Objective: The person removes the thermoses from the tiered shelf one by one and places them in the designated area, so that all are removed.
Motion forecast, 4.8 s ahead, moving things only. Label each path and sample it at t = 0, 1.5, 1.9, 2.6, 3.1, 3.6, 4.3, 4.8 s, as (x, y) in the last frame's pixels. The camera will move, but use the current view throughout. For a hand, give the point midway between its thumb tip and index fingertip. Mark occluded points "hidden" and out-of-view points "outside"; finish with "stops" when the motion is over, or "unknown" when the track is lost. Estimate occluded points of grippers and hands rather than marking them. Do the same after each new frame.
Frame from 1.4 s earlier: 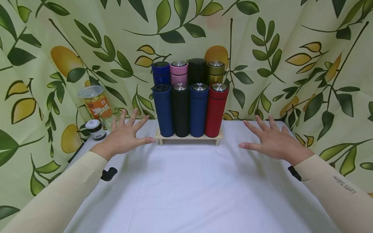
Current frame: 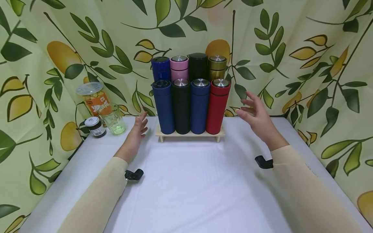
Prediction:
red thermos: (218, 107) (218, 107) (231, 105) (239, 105) (235, 104) stops
left hand: (143, 113) (159, 129) stops
right hand: (245, 100) (223, 105) (234, 104) (244, 103) (239, 102) (238, 104) (247, 103) (241, 98)

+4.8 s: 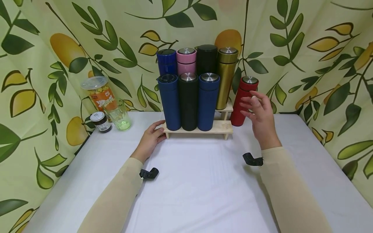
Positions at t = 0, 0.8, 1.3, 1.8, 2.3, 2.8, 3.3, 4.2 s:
blue thermos with silver lid: (207, 102) (207, 102) (207, 103) (218, 102) (246, 100) (264, 104) stops
right hand: (253, 94) (215, 103) (211, 103) (222, 102) (250, 101) (268, 102) stops

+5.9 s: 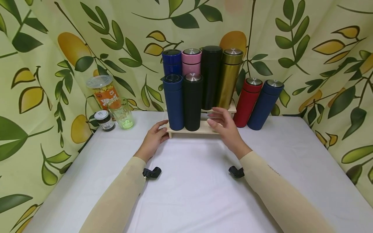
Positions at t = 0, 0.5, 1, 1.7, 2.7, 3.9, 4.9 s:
black thermos with silver lid: (192, 103) (192, 103) (193, 102) (208, 104) (268, 104) (284, 106) (284, 104)
right hand: (214, 114) (199, 107) (196, 105) (211, 107) (269, 105) (289, 108) (301, 104)

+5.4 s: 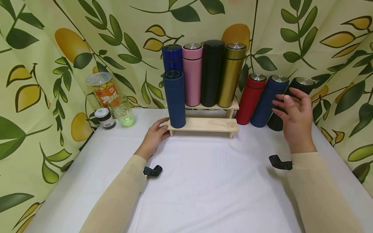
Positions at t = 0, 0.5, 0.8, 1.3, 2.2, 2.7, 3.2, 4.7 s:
blue thermos with dark lid: (175, 99) (175, 99) (175, 99) (175, 99) (175, 99) (180, 102) (196, 102) (303, 90)
right hand: (293, 92) (252, 100) (225, 110) (193, 106) (178, 98) (183, 102) (200, 102) (308, 91)

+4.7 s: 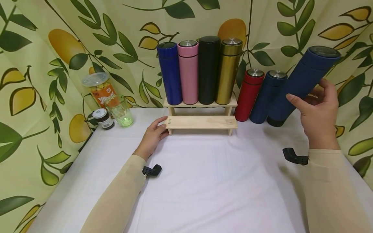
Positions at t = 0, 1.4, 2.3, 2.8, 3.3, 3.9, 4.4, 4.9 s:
blue thermos with dark lid: (301, 85) (313, 102) stops
right hand: (306, 86) (320, 101) (327, 98) (350, 82) (315, 77) (252, 80) (234, 70) (233, 68)

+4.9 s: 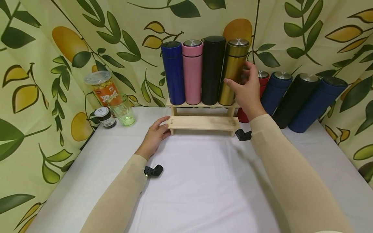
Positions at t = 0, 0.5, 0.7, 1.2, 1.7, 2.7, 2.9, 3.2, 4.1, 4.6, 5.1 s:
gold thermos: (233, 72) (241, 81) (252, 83) (261, 97) (261, 106) (257, 111) (257, 111) (256, 112) (259, 106) stops
right hand: (237, 68) (247, 76) (256, 80) (268, 94) (268, 104) (264, 110) (264, 110) (265, 109) (276, 96) (242, 103) (224, 84)

